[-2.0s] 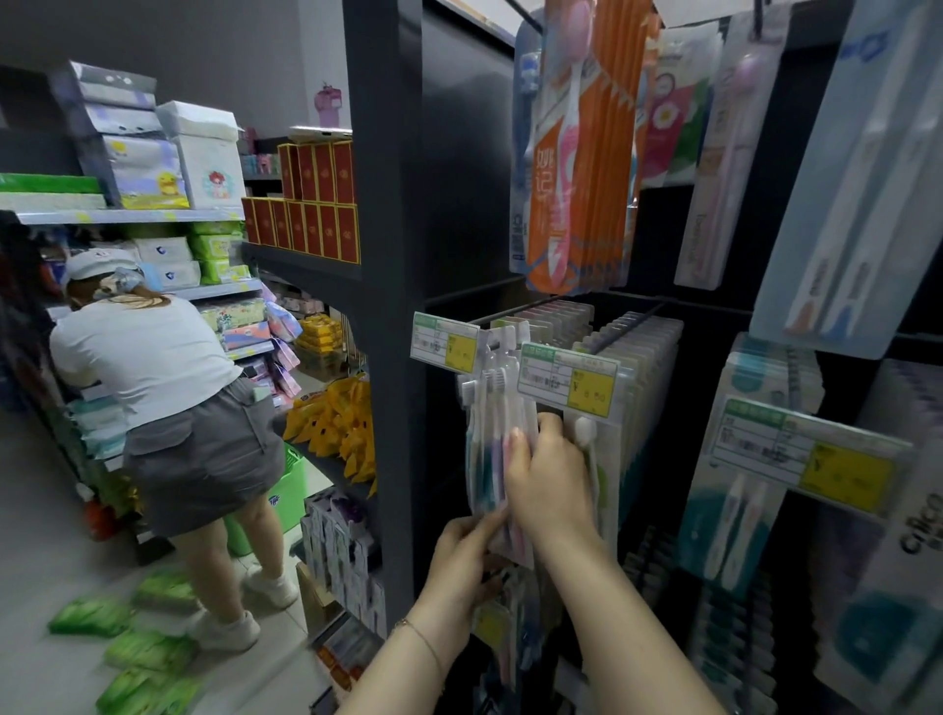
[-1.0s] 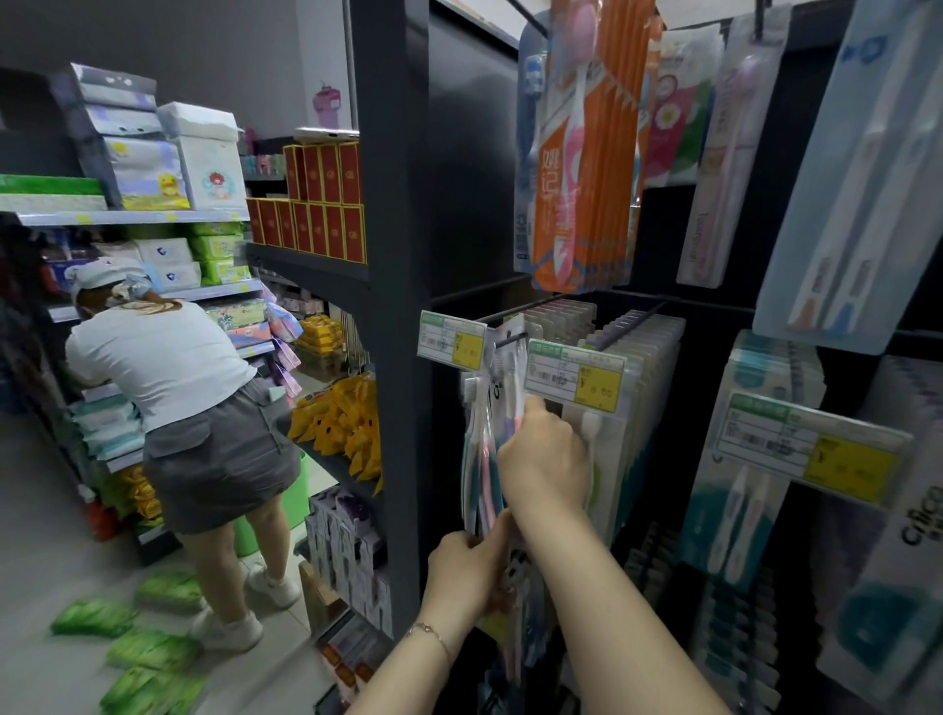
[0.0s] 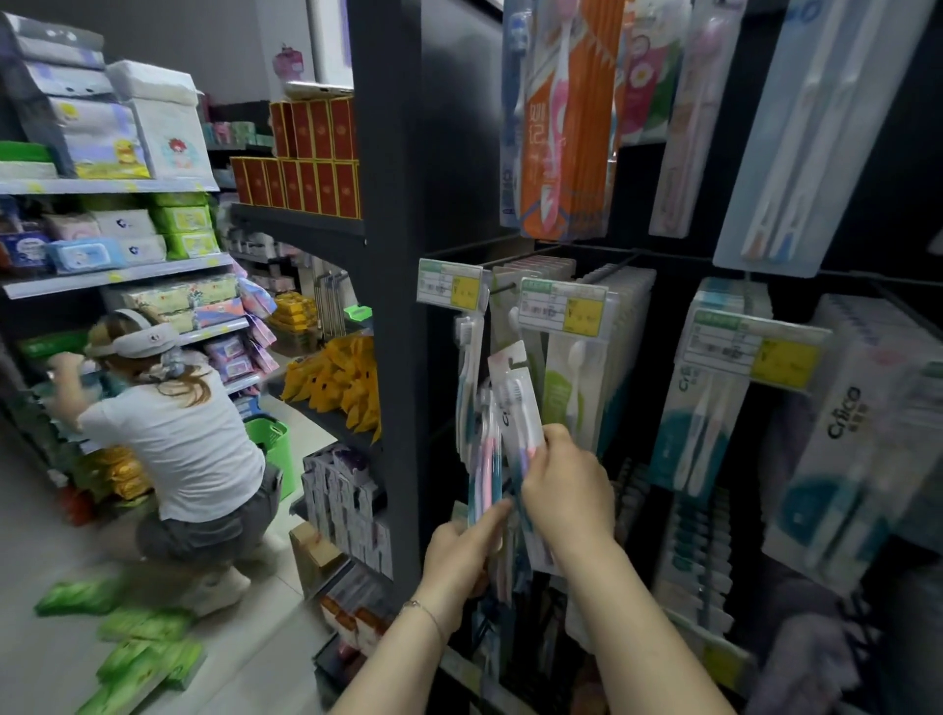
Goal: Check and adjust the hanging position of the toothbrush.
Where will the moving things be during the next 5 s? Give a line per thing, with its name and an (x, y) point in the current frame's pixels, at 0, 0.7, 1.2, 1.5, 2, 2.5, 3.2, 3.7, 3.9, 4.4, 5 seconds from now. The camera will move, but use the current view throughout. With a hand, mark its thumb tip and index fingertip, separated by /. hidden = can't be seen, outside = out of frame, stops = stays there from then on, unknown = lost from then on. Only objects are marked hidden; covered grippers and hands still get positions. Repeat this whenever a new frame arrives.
teal-white twin pack of pink and blue toothbrushes: (486, 464) (495, 480) (495, 500) (473, 511) (440, 536) (437, 492) (423, 505) (450, 411) (461, 396) (465, 383) (462, 377)
teal-white Crlico twin toothbrush pack: (523, 442) (551, 466) (556, 442) (538, 437) (506, 430) (485, 398) (506, 385) (502, 373) (504, 369) (498, 358) hidden
left hand: (509, 494)/(500, 533) (525, 543)/(491, 542) (526, 574)/(485, 574) (502, 595)/(462, 591) (471, 616)/(425, 608) (464, 565)/(425, 566) (444, 584)/(408, 572) (469, 477)/(444, 489) (477, 456)/(457, 474) (478, 458)/(446, 459) (475, 446)/(446, 431)
right hand: (535, 437)/(539, 445) (569, 466)/(570, 457) (579, 451)/(581, 441) (570, 441)/(567, 438) (536, 416)/(531, 424) (513, 355)/(515, 362) (530, 353)/(531, 369) (520, 374)/(516, 379) (517, 373)/(513, 380) (509, 383)/(500, 371) (525, 368)/(516, 357)

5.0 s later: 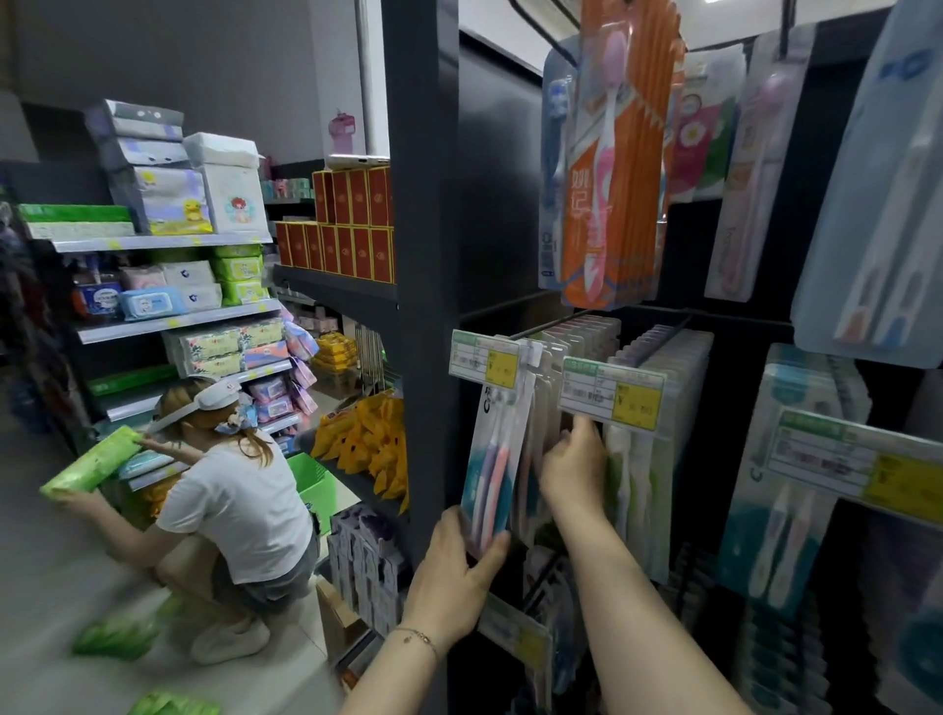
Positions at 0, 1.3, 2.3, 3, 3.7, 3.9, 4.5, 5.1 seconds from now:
green-white pack with purple toothbrush: hidden (555, 429) (579, 494) (719, 563) (740, 571) (755, 580) (871, 686) outside
green-white single toothbrush pack: (637, 479) (637, 479) (637, 479) (656, 499) (691, 538) (708, 584) outside outside
left hand: (510, 530)/(479, 507) (512, 548)/(468, 507) (513, 539)/(520, 540) (621, 471)/(569, 439) (603, 437)/(591, 439) (619, 469)/(600, 467) (710, 615)/(703, 590) outside
right hand: (566, 440)/(556, 426) (559, 452)/(556, 423) (591, 545)/(593, 521) (793, 614)/(773, 591) (815, 592)/(798, 583) (829, 593)/(809, 587) outside outside

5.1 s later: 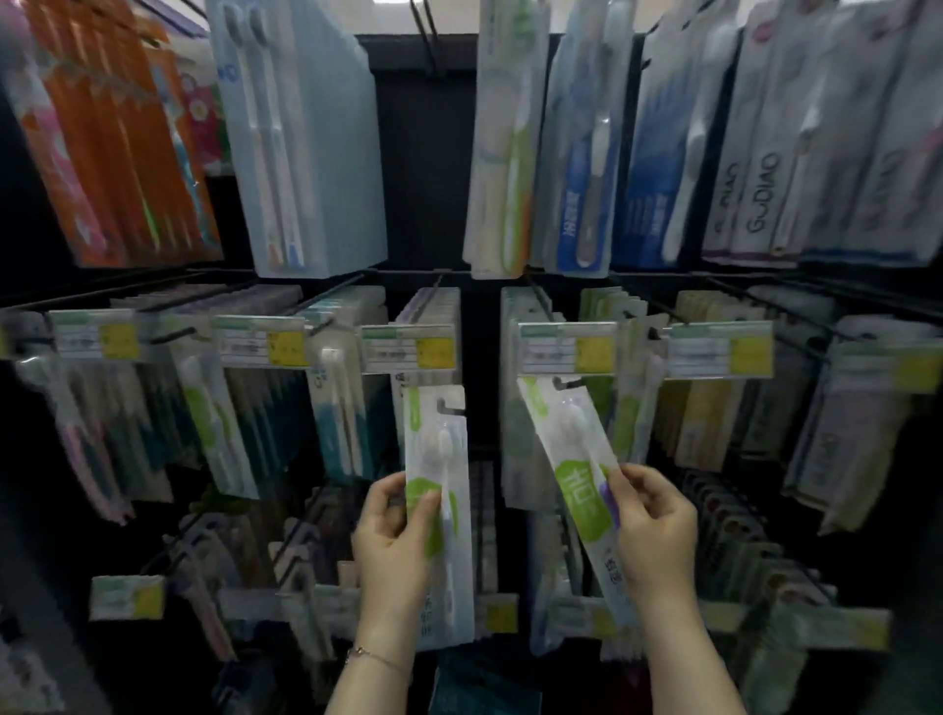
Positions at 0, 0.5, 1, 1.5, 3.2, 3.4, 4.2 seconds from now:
green-white pack with purple toothbrush: (585, 494) (642, 441) (656, 429) (620, 421) stops
green-white single toothbrush pack: (439, 516) (527, 513) (548, 522) (596, 507) hidden (645, 436) (628, 434)
green-white single toothbrush pack: (215, 417) (215, 417) (215, 417) (215, 417) (211, 397) (208, 398) (240, 417)
left hand: (434, 486)/(423, 476) (499, 487)/(488, 474) (515, 494)/(508, 481) (559, 480)/(559, 466) (240, 429)/(234, 425) (222, 423)/(208, 422) (229, 403)/(207, 412)
right hand: (612, 467)/(604, 469) (687, 423)/(679, 428) (708, 414)/(703, 415) (698, 436)/(698, 428) unknown

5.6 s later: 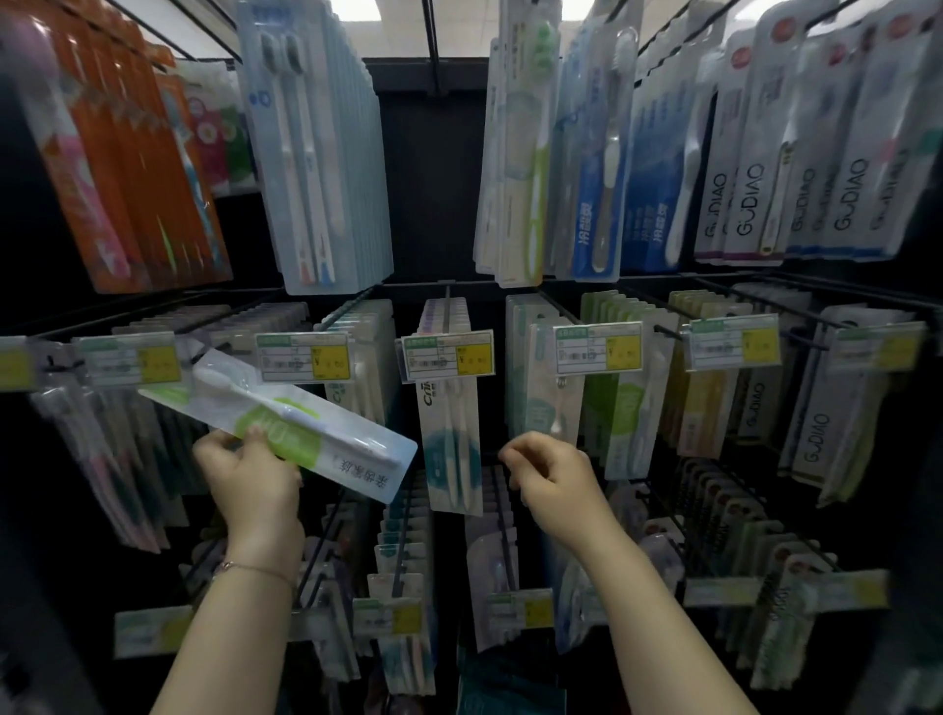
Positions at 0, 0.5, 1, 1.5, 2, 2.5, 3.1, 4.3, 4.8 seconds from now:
green-white single toothbrush pack: (283, 425) (291, 463) (443, 502) (568, 490) (666, 433) (675, 419) (659, 412) (637, 422) (637, 422)
left hand: (247, 426)/(241, 427) (258, 466)/(260, 460) (414, 481)/(421, 487) (566, 492)/(567, 482) (665, 479)/(639, 408) (675, 461)/(652, 396) (655, 464)/(634, 405) (473, 496)/(468, 487) (419, 500)/(415, 490)
right hand: (506, 447)/(497, 457) (465, 463)/(457, 473) (475, 496)/(474, 510) (593, 485)/(594, 501) (693, 433)/(688, 450) (697, 416)/(692, 432) (674, 431)/(670, 432) (523, 484)/(524, 483) (468, 487)/(469, 482)

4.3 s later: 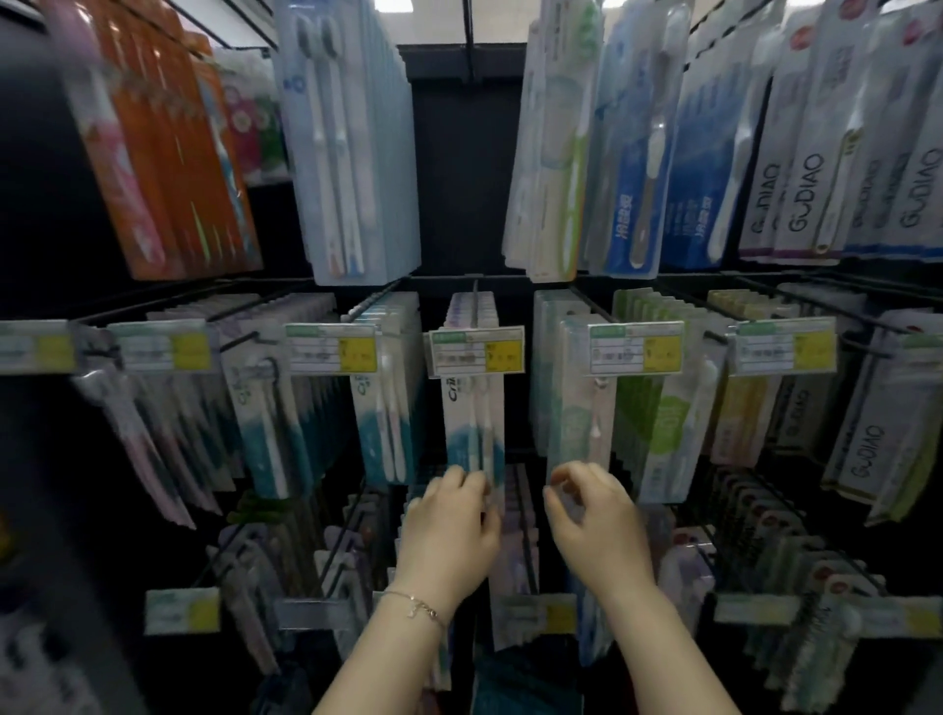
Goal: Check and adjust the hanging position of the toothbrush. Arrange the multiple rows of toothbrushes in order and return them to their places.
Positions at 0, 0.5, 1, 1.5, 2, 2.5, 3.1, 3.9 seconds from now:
Crlico twin pack of white toothbrushes: (474, 423) (474, 423) (474, 423) (471, 414) (446, 428) (366, 470) (198, 484) (131, 464)
left hand: (496, 495)/(491, 486) (442, 496)/(437, 486) (401, 503)/(395, 487) (457, 446)/(438, 388) (427, 432)/(436, 419) (341, 461)/(344, 440) (191, 488)/(193, 473) (122, 450)/(127, 434)
right hand: (548, 485)/(549, 484) (492, 486)/(492, 481) (460, 487)/(469, 467) (472, 443)/(509, 401) (453, 435)/(475, 397) (373, 483)/(393, 425) (227, 496)/(237, 433) (156, 453)/(175, 404)

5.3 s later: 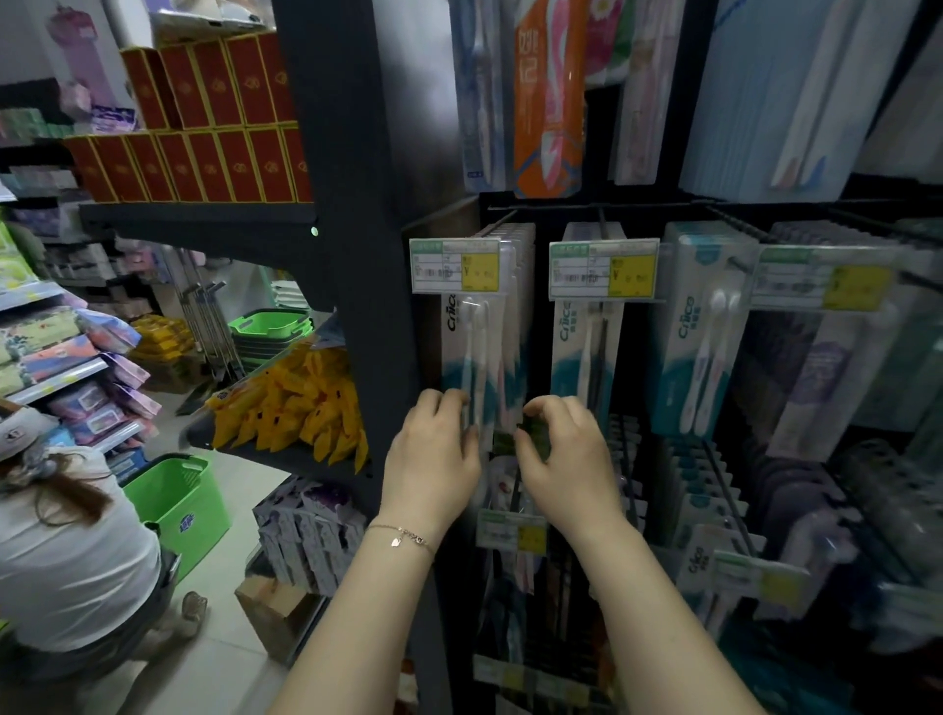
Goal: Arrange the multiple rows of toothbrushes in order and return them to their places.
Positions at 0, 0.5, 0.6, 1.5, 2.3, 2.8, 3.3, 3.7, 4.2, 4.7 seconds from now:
left hand: (473, 423)/(468, 394) (482, 455)/(477, 430) (485, 459)/(481, 433) (501, 448)/(496, 418) (566, 388)/(543, 337) (580, 383)/(543, 329) (584, 396)/(534, 343) (600, 429)/(582, 398) (630, 498)/(621, 479) (624, 571)/(615, 565)
right hand: (517, 429)/(522, 409) (529, 459)/(534, 440) (525, 464)/(530, 443) (547, 456)/(551, 435) (595, 390)/(633, 342) (595, 377)/(625, 324) (598, 393)/(630, 344) (630, 428)/(631, 401) (665, 489)/(665, 480) (664, 574)/(668, 576)

